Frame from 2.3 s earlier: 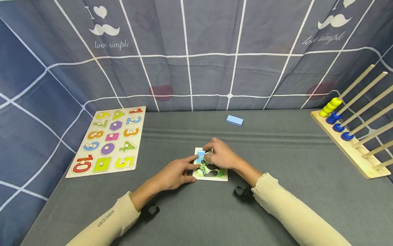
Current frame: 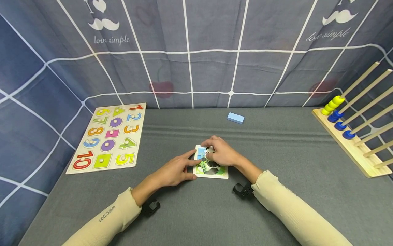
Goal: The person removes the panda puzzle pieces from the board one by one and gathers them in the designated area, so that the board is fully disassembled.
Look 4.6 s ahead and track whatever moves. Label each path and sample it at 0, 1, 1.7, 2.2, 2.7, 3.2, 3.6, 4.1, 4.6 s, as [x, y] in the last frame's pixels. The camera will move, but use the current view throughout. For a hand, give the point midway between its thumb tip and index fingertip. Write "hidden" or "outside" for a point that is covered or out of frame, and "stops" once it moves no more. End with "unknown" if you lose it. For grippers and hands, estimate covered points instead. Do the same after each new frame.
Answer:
light blue sky jigsaw corner piece: [202, 152] [202, 151] [202, 151] [203, 151] [204, 150] [212, 149] [224, 149] [245, 150] [250, 155]
right hand: [202, 152] [200, 151] [202, 151] [202, 152] [204, 151] [211, 147] [223, 146] [243, 147] [250, 152]

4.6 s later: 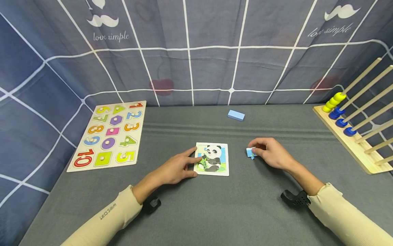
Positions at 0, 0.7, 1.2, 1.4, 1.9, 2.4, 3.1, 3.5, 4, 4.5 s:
right hand: [250, 150] [254, 150] [254, 150] [254, 149] [254, 150] [241, 148] [209, 151] [204, 151] stops

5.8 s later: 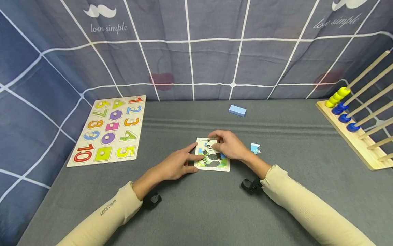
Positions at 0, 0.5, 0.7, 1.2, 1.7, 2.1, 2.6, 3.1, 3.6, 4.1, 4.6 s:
white panda face jigsaw piece: [212, 143] [212, 143] [212, 142] [215, 138] [226, 138] [245, 141] [270, 147] stops
right hand: [209, 143] [210, 145] [210, 144] [214, 139] [225, 138] [244, 141] [270, 146] [270, 148] stops

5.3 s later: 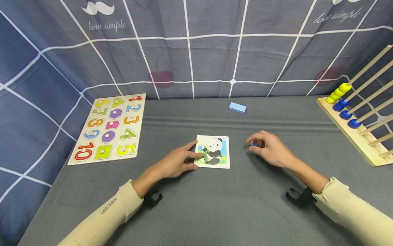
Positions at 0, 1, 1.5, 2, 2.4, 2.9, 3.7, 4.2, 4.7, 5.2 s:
blue jigsaw corner piece with panda ear: [222, 143] [223, 143] [222, 143] [223, 143] [223, 143] [223, 143] [221, 140] [222, 140] [230, 137] [254, 140]
right hand: [248, 146] [218, 147] [218, 148] [218, 148] [217, 148] [217, 148] [217, 142] [218, 141] [227, 137] [251, 139]

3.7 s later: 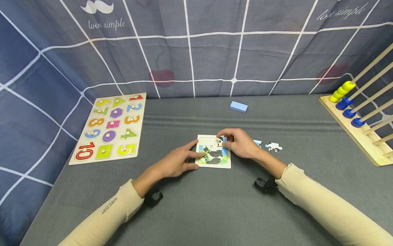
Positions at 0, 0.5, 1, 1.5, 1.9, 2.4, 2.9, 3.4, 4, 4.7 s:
blue jigsaw corner piece with panda ear: [222, 140] [223, 139] [231, 137] [255, 140] [267, 146] [291, 148] stops
right hand: [218, 141] [219, 140] [228, 136] [252, 139] [266, 145] [289, 146] [295, 148] stops

